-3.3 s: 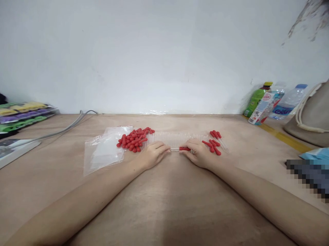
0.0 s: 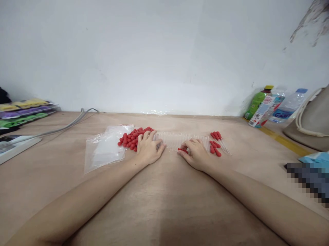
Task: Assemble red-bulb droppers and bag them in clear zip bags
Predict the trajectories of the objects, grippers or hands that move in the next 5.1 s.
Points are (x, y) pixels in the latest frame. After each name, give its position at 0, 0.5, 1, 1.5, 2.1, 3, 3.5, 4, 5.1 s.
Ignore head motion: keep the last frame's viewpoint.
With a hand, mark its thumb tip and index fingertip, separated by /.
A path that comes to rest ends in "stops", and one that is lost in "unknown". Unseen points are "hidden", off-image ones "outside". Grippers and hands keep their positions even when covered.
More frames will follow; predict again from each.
clear glass dropper tube: hidden (158, 147) (159, 148) (172, 147) (174, 144) (174, 148) stops
left hand: (165, 144)/(163, 143) (166, 150)/(158, 149) (158, 152)/(152, 157) (167, 147)/(163, 147) (171, 146)/(173, 144) (165, 149)/(175, 147) (169, 153)/(173, 151) (170, 150)/(172, 148) (173, 151)/(175, 149)
right hand: (179, 151)/(183, 152) (180, 150)/(181, 148) (180, 150)/(180, 150) (183, 146)/(180, 144) (183, 146)/(179, 144) (183, 150)/(178, 149) (180, 154)/(178, 154) (182, 150)/(179, 150) (180, 151)/(176, 146)

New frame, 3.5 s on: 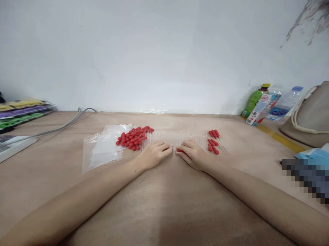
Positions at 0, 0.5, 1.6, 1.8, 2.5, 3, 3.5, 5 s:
red rubber bulb: (180, 150) (183, 147) (183, 147) (183, 147) (183, 142) (219, 122) (220, 134) hidden
clear glass dropper tube: (172, 148) (171, 147) (173, 147) (172, 148) (174, 145) (223, 135) (225, 143) hidden
left hand: (167, 151)/(172, 150) (168, 148)/(171, 147) (171, 149)/(174, 147) (171, 150)/(173, 148) (172, 150)/(175, 146) (172, 150)/(173, 142) (171, 151)/(172, 147) (169, 149)/(168, 145)
right hand: (178, 153)/(176, 152) (180, 148)/(177, 149) (178, 150)/(175, 145) (180, 150)/(179, 149) (178, 146)/(177, 138) (217, 125)/(216, 122) (220, 130)/(220, 130) (210, 134)/(214, 140)

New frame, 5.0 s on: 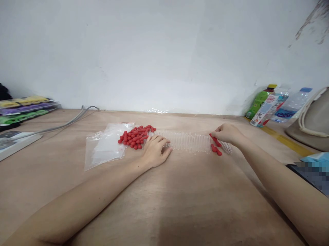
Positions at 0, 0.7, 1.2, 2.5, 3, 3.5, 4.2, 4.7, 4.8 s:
red rubber bulb: (214, 139) (187, 144) (187, 143) (183, 149) (184, 152) (186, 150) (183, 152) (205, 118) (214, 116)
clear glass dropper tube: hidden hidden (160, 151) (176, 149) (175, 151) (176, 149) (175, 151) (196, 136) (211, 131)
left hand: (171, 148)/(170, 144) (167, 145)/(163, 144) (168, 155)/(157, 154) (173, 150)/(175, 149) (172, 151)/(176, 151) (172, 150)/(173, 151) (173, 152)/(174, 154) (173, 149)/(176, 144) (173, 149)/(175, 144)
right hand: (213, 134)/(217, 140) (187, 146)/(184, 140) (187, 145)/(183, 143) (181, 152)/(177, 150) (181, 154)/(179, 154) (183, 152)/(182, 152) (180, 154)/(179, 155) (200, 124)/(198, 117) (210, 119)/(212, 112)

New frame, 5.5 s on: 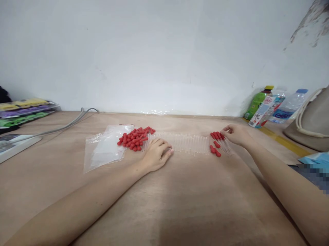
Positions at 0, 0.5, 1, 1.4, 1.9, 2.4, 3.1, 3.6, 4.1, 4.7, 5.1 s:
red rubber bulb: (216, 144) (217, 145) (187, 138) (184, 146) (184, 148) (184, 148) (183, 151) (184, 155) (184, 153) (184, 156) (185, 149)
clear glass dropper tube: hidden hidden hidden hidden (162, 154) (169, 151) (174, 151) (175, 155) (175, 153) (174, 156) (175, 151)
left hand: (172, 151)/(172, 149) (169, 149)/(167, 147) (169, 149)/(166, 146) (169, 150)/(167, 146) (168, 153)/(162, 153) (167, 151)/(164, 153) (170, 153)/(171, 154) (170, 155)/(171, 160) (171, 155)/(172, 155) (172, 157)/(171, 161) (174, 154)/(175, 154)
right hand: (220, 132)/(222, 133) (215, 143)/(221, 146) (190, 139)/(189, 140) (185, 147)/(182, 142) (184, 150)/(182, 149) (183, 150)/(180, 149) (184, 154)/(179, 153) (183, 156)/(180, 156) (182, 155)/(181, 155) (179, 159)/(178, 159) (180, 152)/(177, 147)

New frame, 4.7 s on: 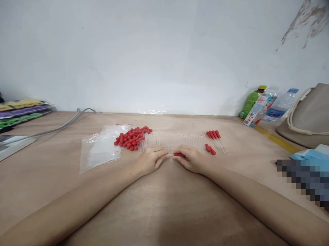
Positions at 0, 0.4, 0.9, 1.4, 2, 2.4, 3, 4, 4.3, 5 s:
red rubber bulb: (178, 154) (179, 147) (218, 120) (217, 134) hidden hidden (217, 134) stops
clear glass dropper tube: (170, 155) (171, 150) (219, 135) (222, 144) hidden hidden (222, 145) stops
red rubber bulb: (208, 148) (208, 148) (208, 148) (208, 148) (209, 148) (209, 143) (183, 141) (180, 148) (179, 149) (179, 153)
left hand: (168, 156)/(167, 160) (170, 153)/(172, 153) (170, 157)/(173, 151) (170, 157)/(172, 155) (163, 148)/(161, 142) (163, 148)/(161, 144) (166, 150)/(163, 150) (165, 150)/(169, 147) (168, 151)/(170, 151) (167, 154)/(173, 154)
right hand: (175, 158)/(174, 158) (175, 151)/(173, 146) (214, 123)/(215, 121) (216, 130)/(217, 128) (205, 147)/(211, 151) (207, 138)/(211, 144) (182, 144)/(182, 140) (180, 150)/(177, 149) (179, 151)/(176, 151) (178, 155)/(175, 155)

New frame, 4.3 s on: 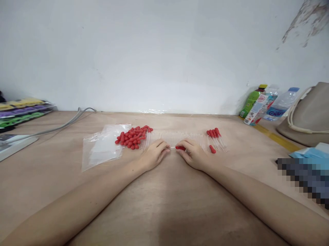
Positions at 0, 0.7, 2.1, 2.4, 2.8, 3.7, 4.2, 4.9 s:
red rubber bulb: (180, 148) (179, 151) (182, 146) (197, 125) (217, 125) hidden hidden hidden
clear glass dropper tube: (171, 148) (172, 151) (173, 148) (184, 137) (221, 138) hidden hidden hidden
clear glass dropper tube: hidden hidden hidden hidden hidden hidden (202, 141) (206, 124)
left hand: (169, 150)/(171, 150) (168, 152)/(173, 152) (170, 152)/(172, 151) (169, 151)/(170, 147) (168, 150)/(167, 144) (168, 150)/(166, 144) (168, 150)/(167, 144) (218, 152)/(216, 153)
right hand: (179, 150)/(176, 149) (179, 153)/(176, 153) (178, 150)/(175, 146) (195, 124)/(193, 122) (216, 126)/(216, 125) unknown

